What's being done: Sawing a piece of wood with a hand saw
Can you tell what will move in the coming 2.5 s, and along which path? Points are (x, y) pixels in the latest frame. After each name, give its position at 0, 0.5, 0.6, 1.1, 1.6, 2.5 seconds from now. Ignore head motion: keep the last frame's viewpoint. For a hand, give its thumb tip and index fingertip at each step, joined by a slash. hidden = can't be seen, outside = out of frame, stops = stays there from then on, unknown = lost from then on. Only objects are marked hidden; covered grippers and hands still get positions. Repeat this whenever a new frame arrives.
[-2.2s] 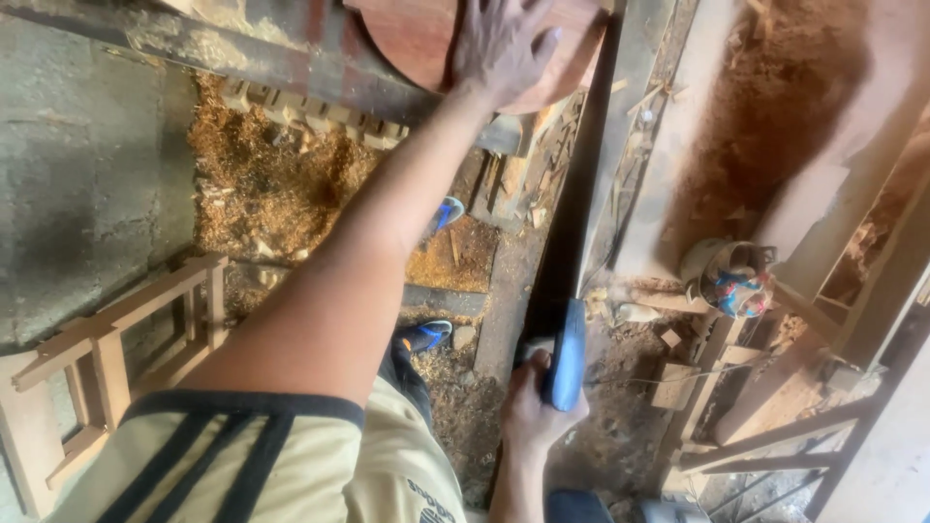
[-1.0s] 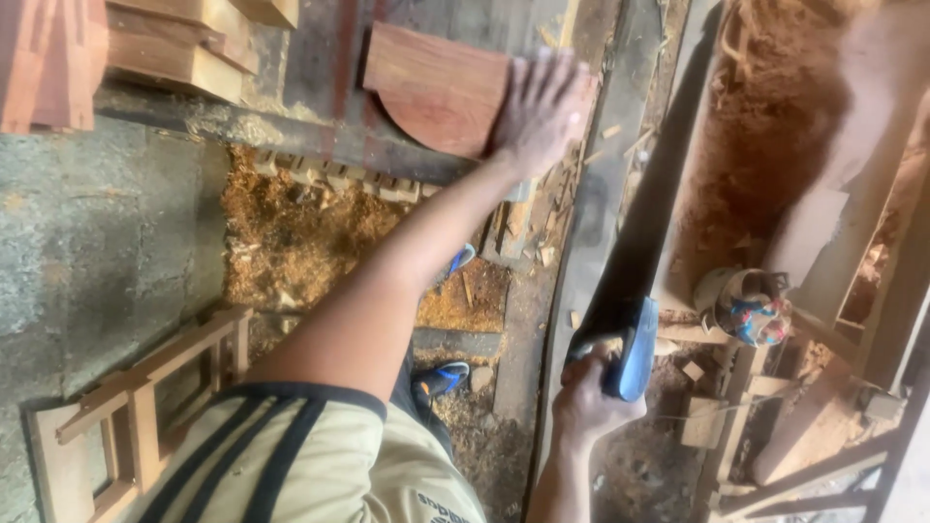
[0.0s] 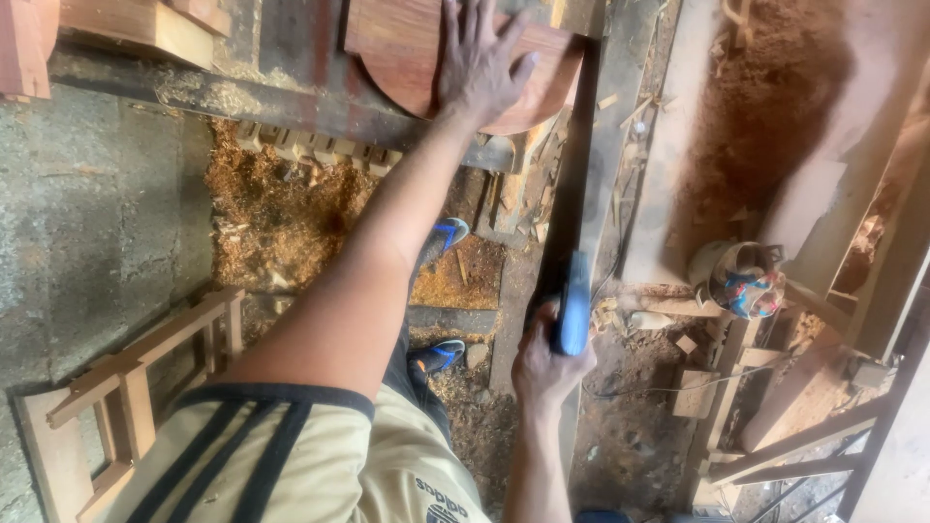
hand saw with blue handle: (584, 196) (604, 88) (604, 116) (604, 93) (602, 104) (574, 231)
right hand: (543, 309)/(544, 311) (579, 165)/(574, 167) (587, 197)/(594, 174) (585, 161)/(597, 141) (588, 172)/(613, 135) (541, 347)/(538, 357)

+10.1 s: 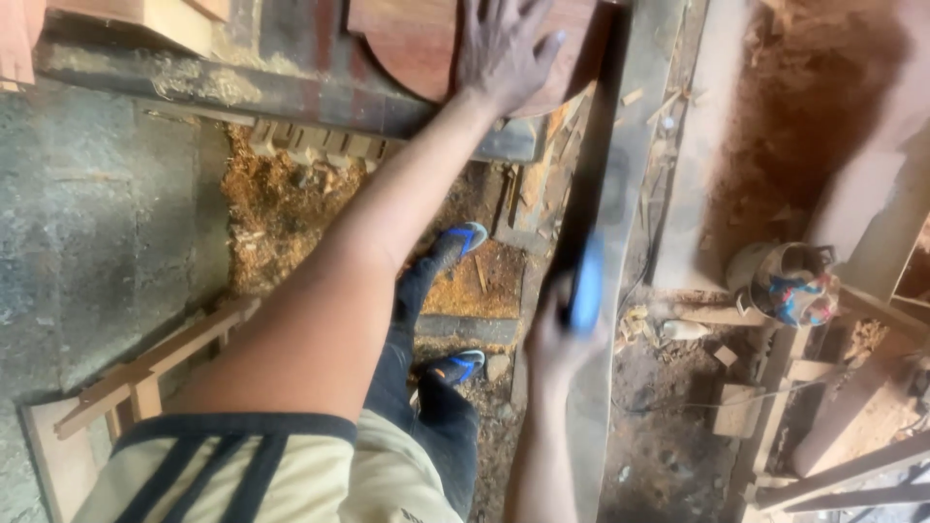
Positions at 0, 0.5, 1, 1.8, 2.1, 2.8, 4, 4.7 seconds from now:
hand saw with blue handle: (599, 174) (622, 110) (634, 61) (592, 192) (621, 103) (645, 38) (612, 129) (639, 45)
right hand: (563, 276)/(558, 280) (595, 186)/(585, 189) (606, 142)/(619, 110) (550, 325)/(545, 330) (593, 197)/(578, 223) (618, 116)/(615, 99) (584, 237)/(566, 258) (623, 123)/(625, 92)

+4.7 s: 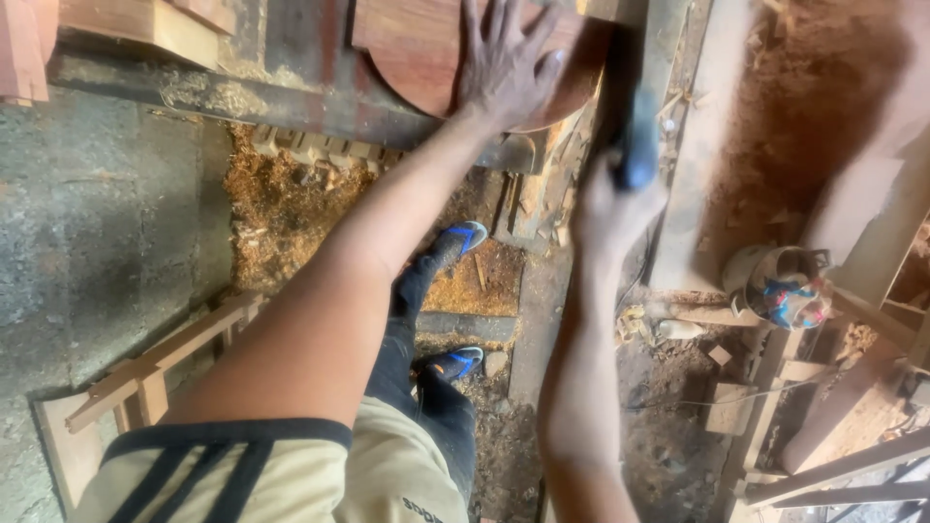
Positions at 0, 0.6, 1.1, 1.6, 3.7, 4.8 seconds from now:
hand saw with blue handle: (636, 80) (594, 219) (588, 244) (602, 202) (579, 262) (586, 227)
right hand: (620, 153)/(623, 123) (555, 344)/(578, 333) (550, 376)/(547, 386) (569, 317)/(568, 314) (532, 387)/(529, 393) (540, 357)/(536, 367)

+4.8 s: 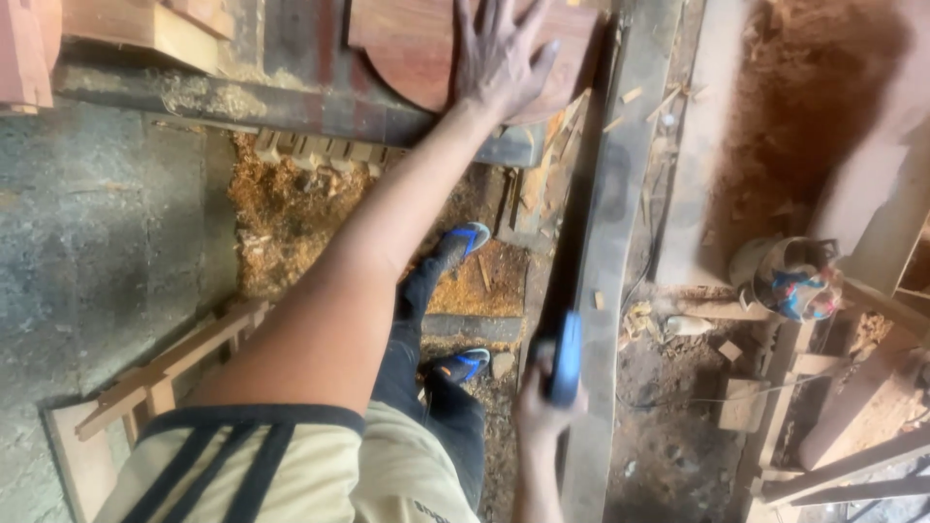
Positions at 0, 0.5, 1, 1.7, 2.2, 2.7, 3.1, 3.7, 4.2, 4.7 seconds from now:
hand saw with blue handle: (587, 218) (630, 80) (603, 154) (615, 112) (620, 82) (608, 141) (589, 242) (604, 153) (625, 72) (622, 70)
right hand: (545, 349)/(542, 360) (601, 159)/(605, 144) (568, 261)/(570, 268) (583, 218)/(579, 219) (594, 188)/(595, 178) (571, 257)/(583, 247) (553, 368)/(553, 371) (570, 272)/(568, 281) (601, 172)/(590, 174) (593, 179)/(585, 190)

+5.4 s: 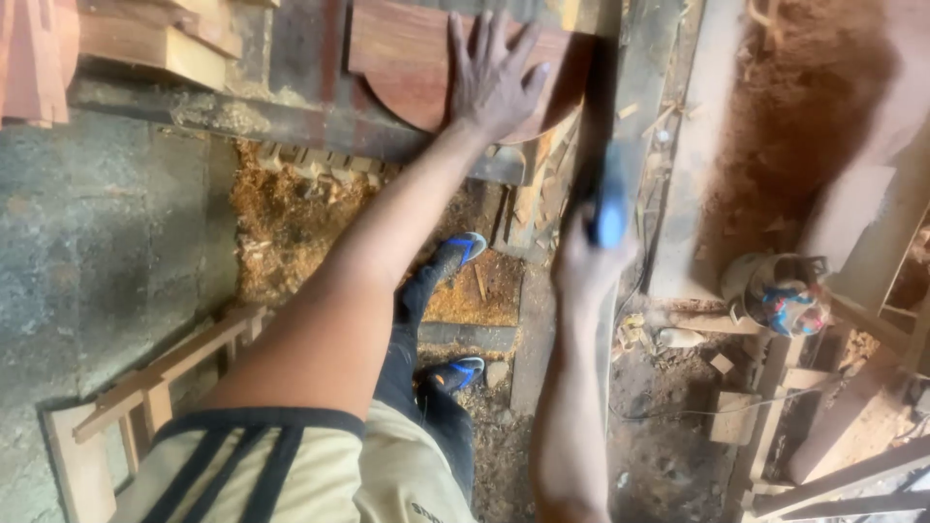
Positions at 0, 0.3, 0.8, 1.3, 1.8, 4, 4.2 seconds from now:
hand saw with blue handle: (613, 123) (587, 214) (635, 105) (581, 242) (588, 243) (580, 216) (574, 236)
right hand: (590, 215)/(584, 210) (564, 336)/(557, 349) (638, 173)/(592, 214) (566, 388)/(548, 377) (573, 385)/(557, 370) (555, 340)/(542, 354) (546, 372)/(535, 374)

